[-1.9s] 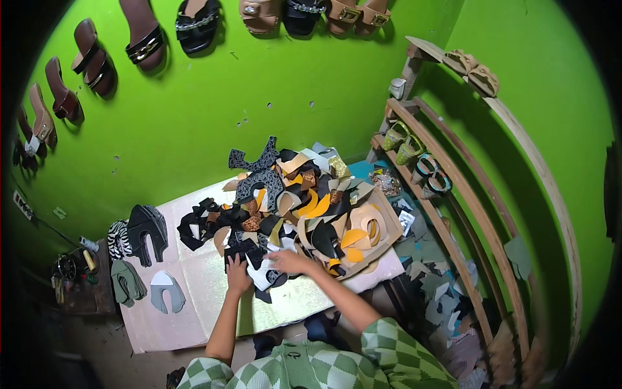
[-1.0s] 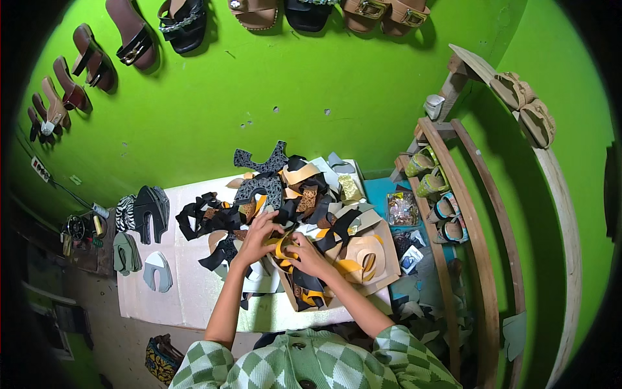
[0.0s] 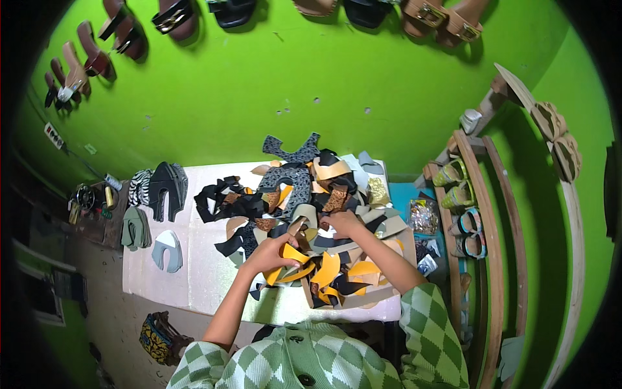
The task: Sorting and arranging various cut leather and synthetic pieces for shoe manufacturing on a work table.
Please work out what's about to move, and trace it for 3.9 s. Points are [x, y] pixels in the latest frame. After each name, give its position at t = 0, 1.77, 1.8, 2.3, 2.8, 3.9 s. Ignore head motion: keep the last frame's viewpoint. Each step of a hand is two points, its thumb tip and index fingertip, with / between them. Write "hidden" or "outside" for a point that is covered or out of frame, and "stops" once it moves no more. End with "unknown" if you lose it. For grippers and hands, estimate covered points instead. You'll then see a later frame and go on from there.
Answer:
bunch of yellow shoe uppers: [291, 263] [302, 281] [301, 281] [301, 276] [333, 275] [292, 260]
left hand: [300, 266]/[296, 245] [313, 287]/[314, 275] [312, 288]/[313, 276] [310, 285]/[313, 276] [338, 269]/[332, 260] [279, 244]/[284, 248]
right hand: [336, 239]/[326, 222] [351, 237]/[343, 230] [348, 238]/[340, 232] [339, 257]/[338, 237] [386, 259]/[391, 244] [366, 264]/[380, 259]

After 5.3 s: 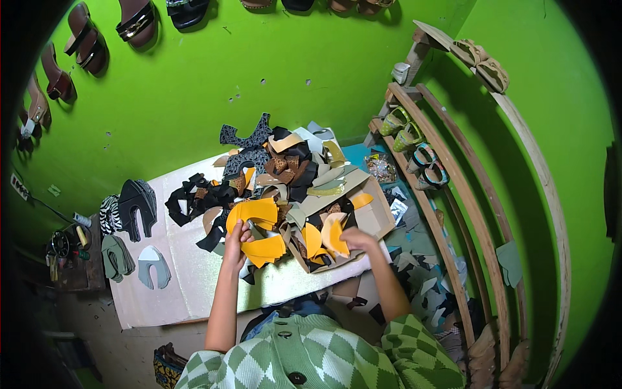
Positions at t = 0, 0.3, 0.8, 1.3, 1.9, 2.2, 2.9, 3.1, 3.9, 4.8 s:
yellow U-shaped shoe upper: hidden hidden hidden hidden hidden hidden [195, 271] [179, 241] [194, 270] [194, 270]
bunch of yellow shoe uppers: [256, 229] [251, 233] [238, 235] [214, 241] [214, 234] [210, 231] [203, 227] stops
small bunch of yellow and tan cutouts: [332, 234] [322, 229] [338, 215] [298, 202] [228, 221] [229, 226] hidden hidden hidden hidden
left hand: [227, 225]/[231, 233] [237, 223]/[241, 231] [219, 226]/[224, 229] [201, 231]/[199, 220] [206, 242]/[199, 238] [195, 236]/[193, 235] [186, 263]/[189, 259] [167, 232]/[173, 227] [182, 278]/[181, 271] [156, 269]/[152, 272]
right hand: [330, 234]/[330, 238] [330, 233]/[337, 232] [344, 214]/[345, 211] [310, 196]/[312, 189] [242, 231]/[246, 229] [238, 237]/[242, 237] [229, 250]/[224, 235] [230, 248]/[229, 235] [213, 252]/[212, 245] [167, 270]/[175, 264]

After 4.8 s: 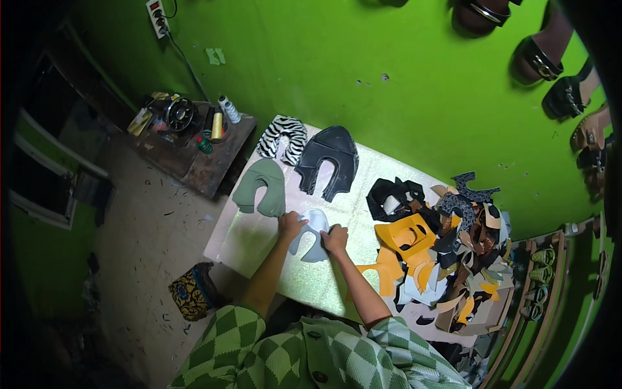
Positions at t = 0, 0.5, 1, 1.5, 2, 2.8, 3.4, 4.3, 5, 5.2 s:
grey and white shoe upper stack: [312, 229] [271, 241] [245, 230] stops
yellow U-shaped shoe upper: [383, 267] [383, 267] [383, 267] [369, 272] [360, 268] [366, 278] [360, 262] stops
left hand: [307, 221]/[297, 218] [267, 234]/[261, 231] [241, 226]/[231, 214] [321, 257]/[320, 246] [343, 266]/[339, 257] [388, 281]/[394, 263] [349, 250]/[349, 247] [344, 253]/[341, 250] [343, 258]/[345, 252] [343, 271]/[348, 256]
right hand: [320, 232]/[332, 232] [283, 243]/[293, 241] [264, 229]/[277, 227] [378, 273]/[384, 268] [400, 276]/[404, 273] [396, 263]/[390, 266] [367, 256]/[369, 255] [368, 260]/[372, 261] [368, 263]/[370, 258] [363, 271]/[359, 257]

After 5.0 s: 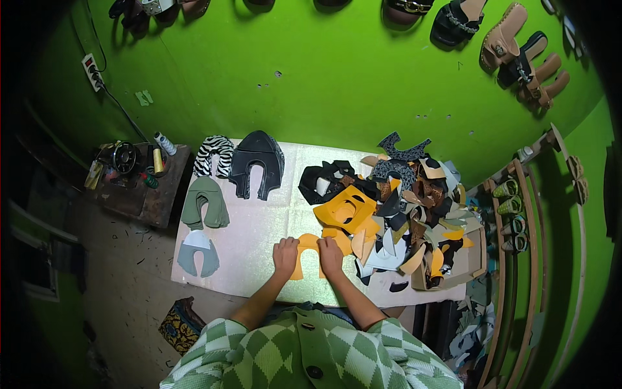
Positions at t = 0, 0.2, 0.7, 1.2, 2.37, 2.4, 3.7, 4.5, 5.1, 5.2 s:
yellow U-shaped shoe upper: [309, 246] [308, 245] [310, 246] [310, 245] [253, 227] stops
left hand: [297, 249]/[296, 243] [300, 262]/[299, 246] [299, 263]/[299, 246] [302, 248]/[297, 243] [245, 229]/[242, 220] [245, 229]/[242, 220] [246, 235]/[241, 223] [246, 235]/[238, 222] [251, 240]/[251, 226] [253, 240]/[252, 226]
right hand: [321, 247]/[321, 242] [319, 256]/[310, 244] [333, 257]/[324, 245] [323, 248]/[328, 243] [269, 227]/[271, 221] [269, 227]/[270, 221] [265, 225]/[264, 216] [267, 222]/[266, 221] [266, 226]/[269, 222] [265, 227]/[271, 224]

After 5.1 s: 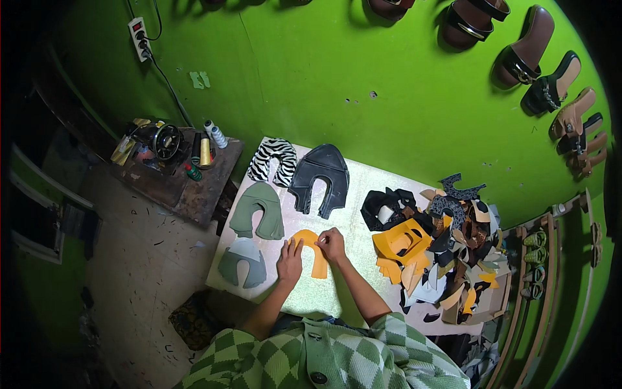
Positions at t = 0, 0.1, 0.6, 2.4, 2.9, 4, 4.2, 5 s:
left hand: [298, 255]/[301, 241] [300, 255]/[303, 240] [310, 261]/[306, 242] [364, 270]/[367, 267] [351, 284]/[349, 282] [355, 281]/[353, 277] [353, 281]/[348, 276] [353, 290]/[358, 285]
right hand: [316, 242]/[320, 239] [315, 243]/[321, 241] [315, 245]/[326, 243] [371, 287]/[374, 276] [382, 287]/[389, 281] [376, 286]/[378, 284] [375, 286]/[379, 286] [368, 296]/[367, 287]

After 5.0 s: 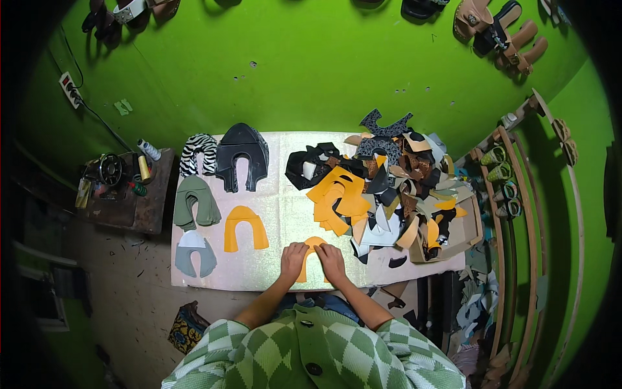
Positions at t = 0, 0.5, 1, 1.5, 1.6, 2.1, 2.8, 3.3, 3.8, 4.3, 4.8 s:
yellow U-shaped shoe upper: [313, 248] [315, 249] [317, 251] [312, 252] [309, 251] [258, 229] [246, 219] stops
yellow U-shaped shoe upper: hidden hidden hidden hidden hidden hidden hidden hidden [334, 197] [340, 193] [314, 251]
left hand: [304, 254]/[307, 247] [302, 262]/[305, 248] [301, 257]/[299, 246] [299, 247]/[294, 247] [297, 246]/[292, 247] [247, 226]/[244, 226] [236, 218]/[234, 217] [238, 232]/[240, 220] [284, 206]/[284, 194] [330, 188]/[330, 182] [300, 247]/[298, 242]
right hand: [321, 256]/[317, 247] [332, 260]/[323, 249] [336, 256]/[338, 248] [326, 252]/[330, 251] [324, 250]/[328, 251] [275, 225]/[278, 223] [264, 219]/[268, 219] [259, 230]/[256, 221] [340, 202]/[346, 189] [352, 195]/[354, 192] [330, 245]/[332, 243]

